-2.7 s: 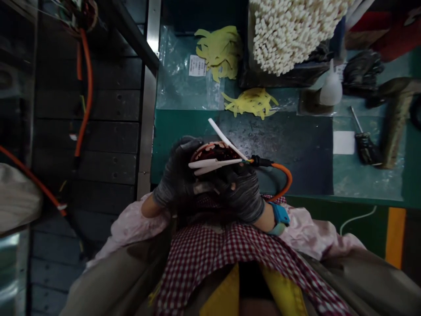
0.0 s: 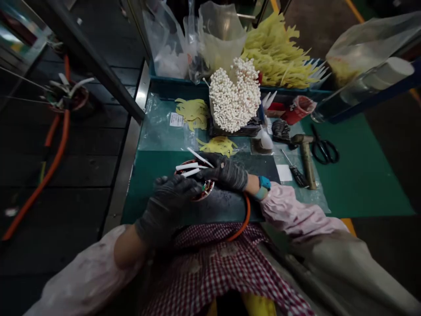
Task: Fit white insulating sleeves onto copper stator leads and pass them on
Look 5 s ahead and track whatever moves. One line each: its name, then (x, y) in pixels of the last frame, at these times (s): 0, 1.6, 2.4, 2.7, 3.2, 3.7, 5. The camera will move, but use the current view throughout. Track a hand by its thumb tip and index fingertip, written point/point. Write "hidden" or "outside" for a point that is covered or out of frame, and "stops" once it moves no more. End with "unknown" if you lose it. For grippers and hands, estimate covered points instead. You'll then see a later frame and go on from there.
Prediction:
left hand: (185, 190)/(200, 187) (203, 202)/(203, 192) (205, 199)/(206, 192) (204, 199)/(205, 191) (205, 198)/(206, 189) (181, 197)/(192, 197) (199, 200)/(202, 195)

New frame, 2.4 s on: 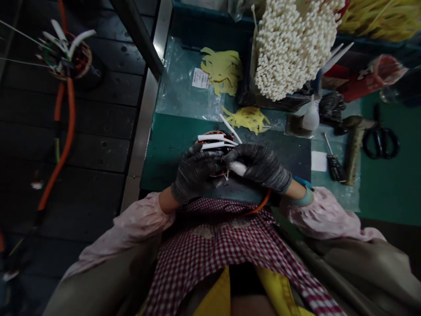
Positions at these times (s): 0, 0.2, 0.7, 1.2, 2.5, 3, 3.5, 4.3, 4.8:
left hand: (222, 175)/(224, 168) (221, 175)/(224, 167) (223, 174)/(225, 165) (198, 169)/(210, 172) (215, 175)/(220, 171) (218, 178)/(220, 168) (216, 176)/(221, 169) (216, 176)/(219, 171) (210, 178)/(215, 173)
right hand: (226, 163)/(223, 162) (224, 176)/(218, 176) (214, 149)/(209, 153) (209, 147)/(199, 135) (265, 175)/(257, 178) (232, 204)/(220, 196) (221, 157)/(213, 158) (219, 181)/(215, 180) (266, 127)/(257, 124)

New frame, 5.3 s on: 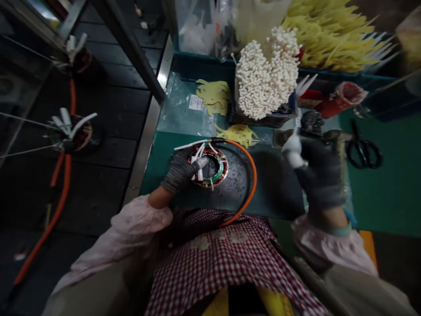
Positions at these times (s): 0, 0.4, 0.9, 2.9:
copper stator with white sleeves and orange cable: (210, 166) (214, 179) (216, 180) (227, 175)
small white glue bottle: (293, 143) (229, 203) (232, 203) (294, 133)
left hand: (207, 154)/(207, 147) (208, 184)/(212, 163) (210, 188)/(216, 170) (230, 179)/(238, 159)
right hand: (283, 148)/(281, 144) (227, 204)/(227, 195) (222, 204)/(222, 193) (316, 150)/(322, 129)

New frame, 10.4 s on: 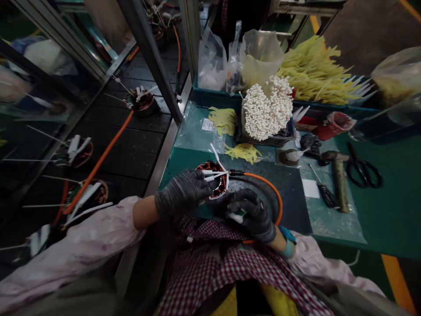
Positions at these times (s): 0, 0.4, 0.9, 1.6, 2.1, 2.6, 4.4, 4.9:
copper stator with white sleeves and orange cable: (211, 182) (208, 182) (211, 179) (212, 179) (215, 181) (211, 179) (205, 190) (205, 189)
curved yellow insulating strip: hidden hidden hidden hidden (242, 161) (246, 178) hidden hidden
left hand: (209, 197)/(218, 192) (240, 192)/(243, 188) (221, 148)/(224, 146) (225, 136)/(226, 139) (218, 166)/(227, 159) (211, 178)/(207, 157) unknown
right hand: (233, 210)/(229, 208) (250, 198)/(248, 190) (252, 178)/(237, 176) (240, 184)/(233, 180) (243, 162)/(234, 167) (255, 171)/(238, 170) (215, 201)/(209, 198) (207, 195)/(209, 176)

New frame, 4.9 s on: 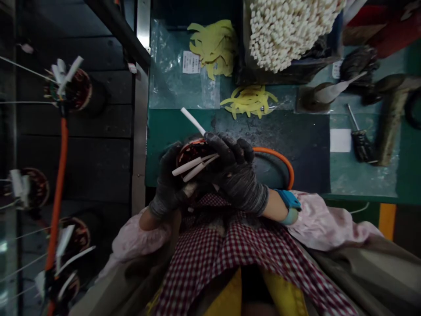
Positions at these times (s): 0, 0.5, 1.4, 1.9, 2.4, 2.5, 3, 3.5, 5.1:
copper stator with white sleeves and orange cable: (196, 162) (198, 160) (215, 159) (215, 158) (227, 154) (230, 153) (231, 152) (212, 147) (211, 142)
right hand: (199, 169)/(199, 143) (210, 167)/(202, 146) (224, 176)/(220, 161) (218, 173)/(219, 145) (235, 166)/(226, 153) (236, 166)/(229, 156) (234, 166)/(228, 155) (219, 157)/(213, 149) (249, 200)/(242, 194)

